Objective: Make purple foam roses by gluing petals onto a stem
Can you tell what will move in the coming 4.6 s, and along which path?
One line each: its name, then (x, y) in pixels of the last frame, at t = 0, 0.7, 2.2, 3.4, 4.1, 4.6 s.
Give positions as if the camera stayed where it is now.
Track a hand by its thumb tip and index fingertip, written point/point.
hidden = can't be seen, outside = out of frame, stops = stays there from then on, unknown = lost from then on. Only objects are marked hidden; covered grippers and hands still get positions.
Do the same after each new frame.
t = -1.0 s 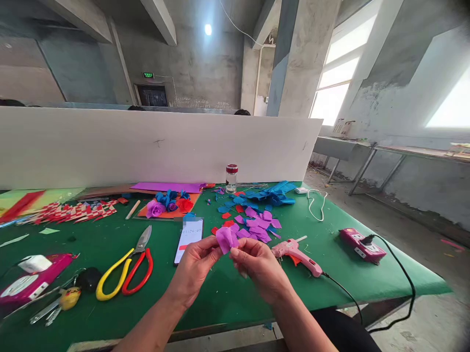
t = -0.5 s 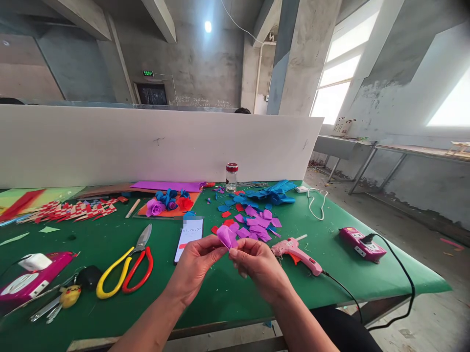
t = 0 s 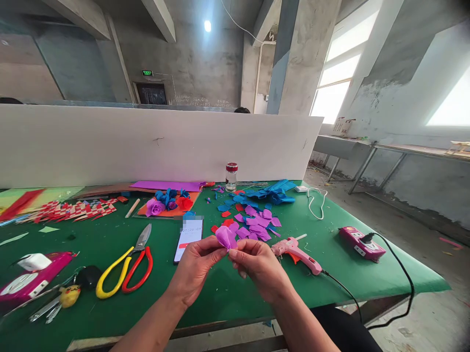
pink hot glue gun: (292, 249) (292, 249) (292, 249) (292, 249) (280, 232) (265, 232)
right hand: (230, 251)/(231, 255) (229, 252)/(230, 255) (232, 245)/(230, 244) (306, 252)/(308, 251) (290, 243)/(289, 242) (275, 247)/(273, 236)

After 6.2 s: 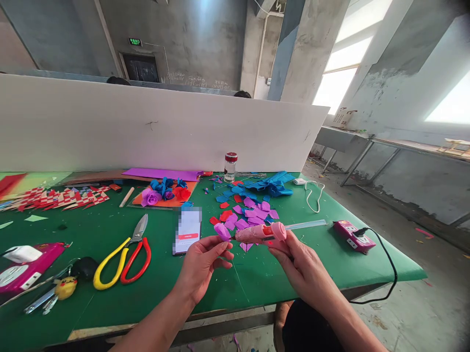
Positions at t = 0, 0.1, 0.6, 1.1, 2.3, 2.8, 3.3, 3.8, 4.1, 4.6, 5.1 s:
purple foam rose on wire stem: (222, 232) (222, 232) (221, 231) (219, 230) (194, 214) (215, 226) (225, 227) stops
pink hot glue gun: (266, 233) (266, 233) (271, 225) (274, 224) (298, 234) stops
left hand: (230, 242)/(229, 241) (230, 242)/(229, 241) (228, 242)/(226, 241) (226, 242)/(223, 241) (201, 227)/(202, 224) (221, 237)/(223, 234) (232, 242)/(227, 231) (230, 242)/(224, 233) (233, 243)/(225, 234) (232, 242)/(224, 238) (232, 242)/(225, 234)
right hand: (274, 249)/(270, 240) (275, 248)/(270, 239) (275, 234)/(273, 239) (281, 228)/(277, 240) (241, 318)/(233, 328) (224, 242)/(217, 235) (229, 240)/(229, 240) (225, 243)/(225, 237) (225, 241)/(225, 238) stops

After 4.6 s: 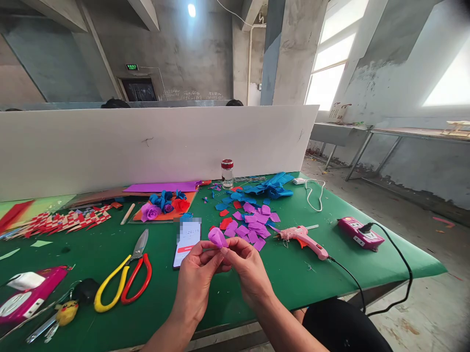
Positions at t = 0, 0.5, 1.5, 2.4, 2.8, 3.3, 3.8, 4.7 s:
purple foam rose on wire stem: (217, 238) (217, 238) (213, 240) (211, 273) (206, 274) (229, 233) (218, 227) (234, 233)
left hand: (228, 252)/(221, 248) (228, 252)/(222, 243) (223, 254)/(218, 246) (199, 249)/(207, 276) (202, 255)/(203, 263) (240, 261)/(242, 263) (227, 252)/(229, 259) (237, 261)/(239, 270)
right hand: (222, 248)/(223, 248) (222, 247)/(224, 248) (219, 256)/(220, 251) (234, 278)/(221, 271) (232, 277)/(217, 274) (232, 248)/(232, 253) (237, 240)/(234, 240) (234, 253)/(232, 260)

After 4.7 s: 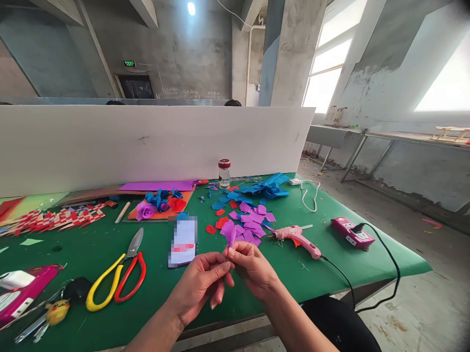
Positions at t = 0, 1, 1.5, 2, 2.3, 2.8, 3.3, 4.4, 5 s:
purple foam rose on wire stem: (229, 233) (225, 238) (215, 245) (215, 244) (223, 238) (232, 267) (227, 251) (223, 242) (225, 247)
left hand: (232, 260)/(233, 269) (212, 252)/(215, 250) (216, 252)/(214, 255) (216, 251)/(212, 254) (207, 248)/(205, 248) (230, 268)/(236, 271) (232, 263)/(233, 264) (230, 257)/(229, 262) (228, 259)/(228, 260)
right hand: (229, 252)/(227, 259) (230, 251)/(227, 255) (222, 257)/(218, 262) (221, 256)/(218, 262) (223, 249)/(220, 253) (227, 266)/(219, 272) (225, 261)/(215, 263) (220, 256)/(226, 258) (222, 258)/(220, 262)

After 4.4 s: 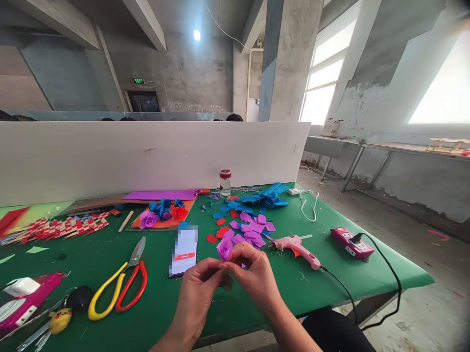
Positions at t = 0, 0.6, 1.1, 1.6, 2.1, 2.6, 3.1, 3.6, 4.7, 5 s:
purple foam rose on wire stem: (225, 249) (226, 254) (241, 307) outside (226, 233) (201, 219) (217, 213) (220, 211) (209, 212) (207, 213)
left hand: (230, 264)/(230, 269) (229, 266)/(229, 267) (186, 318)/(186, 301) outside (209, 235)/(214, 234) (203, 233)/(207, 233) (206, 218)/(210, 213) (216, 225)/(217, 220) (211, 222)/(211, 217) (212, 222)/(213, 221)
right hand: (221, 263)/(227, 265) (223, 265)/(221, 269) (243, 301)/(234, 312) outside (219, 244)/(222, 248) (203, 228)/(202, 232) (216, 222)/(216, 227) (216, 221)/(219, 227) (212, 222)/(211, 227) (209, 224)/(209, 229)

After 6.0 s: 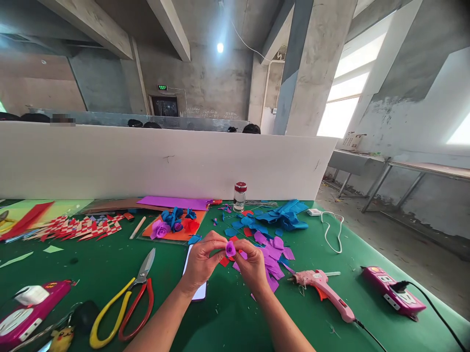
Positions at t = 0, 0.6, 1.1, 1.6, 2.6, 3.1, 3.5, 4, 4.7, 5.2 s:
purple foam rose on wire stem: (231, 249) (220, 237) (221, 233) (214, 226) (216, 229) (240, 250) (248, 258) (252, 266) (235, 260) (235, 261)
left hand: (230, 251)/(235, 250) (227, 244)/(227, 247) (228, 243)/(226, 246) (221, 238)/(221, 240) (225, 242)/(224, 244) (244, 268)/(239, 273) (247, 277)/(249, 278) (250, 285)/(250, 288) (252, 285)/(255, 279) (254, 284)/(256, 278)
right hand: (229, 250)/(227, 252) (226, 250)/(226, 249) (227, 250)/(226, 254) (267, 247)/(259, 250) (268, 267)/(269, 274) (266, 259)/(266, 265) (277, 258)/(277, 263) (274, 274)/(274, 278) (274, 256)/(271, 258) (265, 255)/(263, 244)

